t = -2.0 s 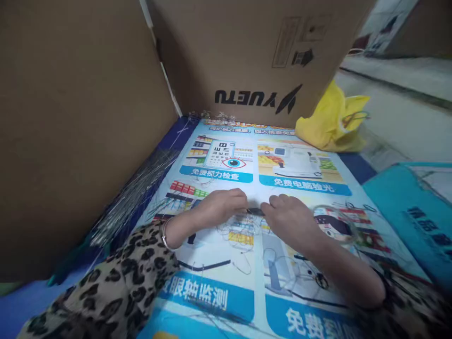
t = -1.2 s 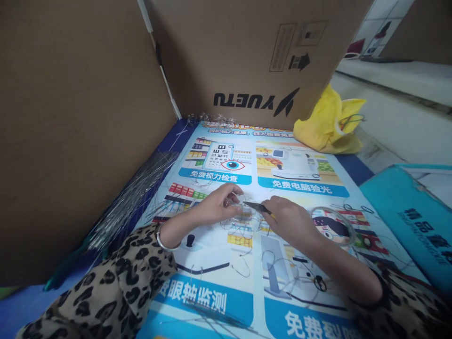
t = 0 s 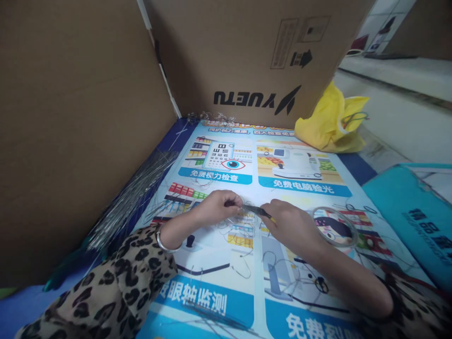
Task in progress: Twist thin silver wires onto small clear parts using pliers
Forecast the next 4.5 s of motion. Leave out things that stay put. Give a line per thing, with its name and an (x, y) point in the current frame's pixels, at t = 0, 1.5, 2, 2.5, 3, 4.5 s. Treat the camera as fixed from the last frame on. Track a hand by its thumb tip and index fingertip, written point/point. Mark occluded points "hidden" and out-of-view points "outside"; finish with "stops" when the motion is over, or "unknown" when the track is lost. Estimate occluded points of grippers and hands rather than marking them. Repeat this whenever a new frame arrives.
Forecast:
needle-nose pliers with yellow and black handles: (259, 211) (259, 210) (258, 213) (258, 213) (259, 220) (259, 208)
openwork ball of silver wire: (237, 220) (242, 220) (240, 224) (244, 229) (243, 248) (241, 227)
left hand: (240, 210)/(240, 211) (245, 218)/(245, 206) (248, 208)/(248, 207) (248, 211)/(247, 214) (251, 222)/(251, 230) (246, 212)/(246, 218)
right hand: (264, 214)/(265, 217) (270, 213)/(269, 214) (270, 214)/(269, 216) (269, 209)/(270, 214) (269, 213)/(268, 217) (270, 207)/(270, 208)

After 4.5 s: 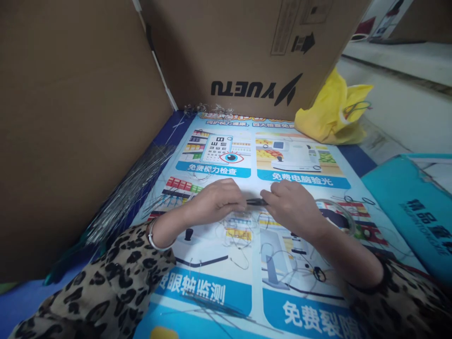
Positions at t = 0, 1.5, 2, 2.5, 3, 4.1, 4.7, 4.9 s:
openwork ball of silver wire: (239, 220) (245, 215) (245, 214) (244, 217) (245, 218) (240, 213) (236, 211) (236, 211)
left hand: (244, 206)/(244, 211) (238, 195)/(240, 198) (240, 198)/(242, 201) (243, 198)/(239, 209) (249, 204)/(253, 211) (237, 198)/(242, 201) (236, 191)/(238, 196) (236, 191)/(238, 196)
right hand: (268, 200)/(268, 201) (254, 208)/(256, 209) (258, 205)/(262, 212) (258, 207)/(263, 212) (257, 206)/(261, 210) (250, 210)/(252, 205) (262, 206)/(265, 204) (261, 206)/(266, 205)

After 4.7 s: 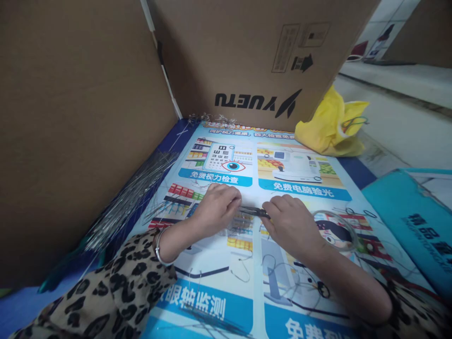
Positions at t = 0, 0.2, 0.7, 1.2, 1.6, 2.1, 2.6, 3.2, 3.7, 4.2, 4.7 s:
openwork ball of silver wire: (238, 220) (238, 220) (239, 220) (239, 219) (239, 216) (245, 219) (246, 219) (246, 218) (246, 219) (244, 213) (245, 212)
right hand: (263, 215)/(266, 214) (263, 215)/(267, 215) (263, 215)/(267, 215) (264, 214)/(268, 214) (265, 212)/(268, 212) (272, 210)/(270, 211) (275, 209)/(269, 205) (275, 211)/(268, 205) (274, 212)/(269, 210) (272, 208)/(271, 210) (272, 206)/(271, 207)

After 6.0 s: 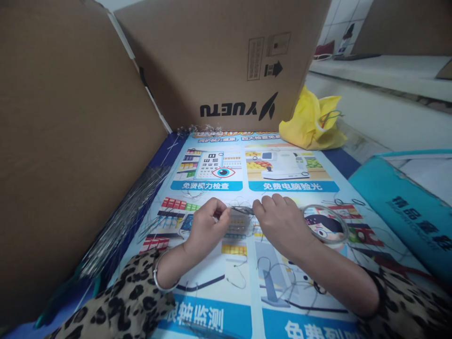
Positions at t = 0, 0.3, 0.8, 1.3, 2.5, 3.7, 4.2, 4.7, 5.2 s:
openwork ball of silver wire: (237, 222) (237, 222) (236, 223) (234, 226) (232, 221) (236, 224) (235, 225) (228, 220) (224, 211)
left hand: (227, 210)/(226, 215) (227, 210)/(226, 216) (225, 211)/(226, 215) (226, 211)/(225, 215) (219, 208)/(220, 213) (226, 213)/(224, 218) (225, 213)/(224, 218) (220, 206)/(220, 211) (215, 195)/(213, 201)
right hand: (264, 211)/(258, 205) (265, 212)/(259, 207) (265, 212)/(260, 211) (265, 213)/(260, 215) (258, 212)/(257, 210) (261, 215)/(255, 209) (262, 215)/(254, 209) (257, 213)/(253, 210) (254, 211)/(252, 209)

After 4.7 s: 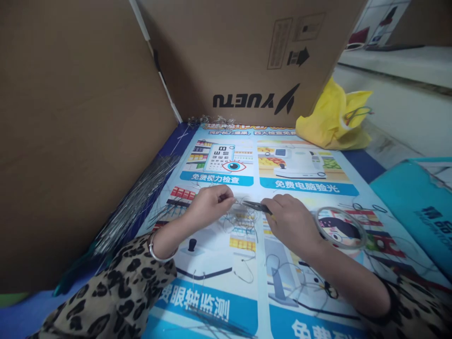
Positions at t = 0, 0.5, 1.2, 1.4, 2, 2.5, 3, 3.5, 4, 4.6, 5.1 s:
needle-nose pliers with yellow and black handles: (259, 206) (268, 205) (261, 228) (260, 226) (267, 236) (268, 249) (272, 254) (280, 260) (303, 230) (299, 237) (307, 228)
openwork ball of silver wire: (238, 215) (234, 205) (235, 209) (237, 210) stops
left hand: (232, 200)/(231, 204) (227, 189)/(224, 194) (228, 193)/(226, 197) (230, 194)/(228, 198) (228, 188)/(224, 193) (233, 196)/(230, 200) (233, 196)/(230, 199) (230, 192)/(230, 193) (253, 252)/(259, 250) (270, 258)/(264, 255) (267, 260)/(270, 260)
right hand: (269, 211)/(264, 207) (266, 208)/(264, 206) (273, 221)/(273, 226) (277, 221)/(274, 226) (285, 233)/(283, 238) (289, 240)/(288, 250) (294, 246)/(293, 259) (303, 248)/(303, 264) (323, 234)/(331, 239) (328, 234)/(329, 244) (327, 231)/(341, 241)

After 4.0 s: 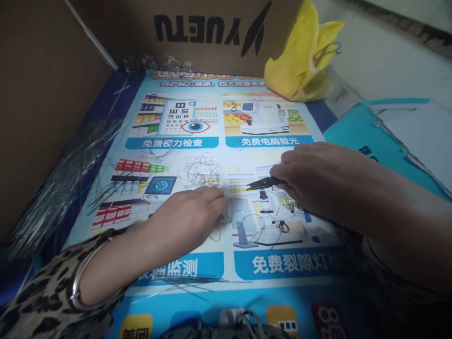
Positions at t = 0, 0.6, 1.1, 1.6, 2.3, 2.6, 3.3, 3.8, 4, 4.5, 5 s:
needle-nose pliers with yellow and black handles: (264, 183) (260, 190) (267, 180) (268, 180) (273, 173) (269, 175) (266, 147) (245, 151) (241, 154) (240, 157) (239, 173)
thin silver wire strand: hidden hidden hidden hidden hidden hidden (243, 198) (220, 170) (220, 176) (222, 183) (235, 200)
left hand: (216, 213)/(224, 210) (235, 214)/(230, 213) (232, 216)/(236, 215) (234, 218)/(237, 217) (263, 211)/(264, 212) (262, 209)/(265, 212) (232, 196)/(240, 199) (208, 173)/(214, 170) (216, 175)/(217, 177) (223, 179)/(217, 184) (239, 201)/(232, 204)
right hand: (282, 183)/(288, 186) (286, 182)/(286, 191) (285, 180)/(296, 187) (287, 178)/(294, 181) (291, 172)/(292, 174) (284, 174)/(287, 176) (262, 156)/(268, 162) (232, 169)/(235, 176) (227, 172)/(231, 177) (226, 173)/(229, 178) (231, 189)/(235, 193)

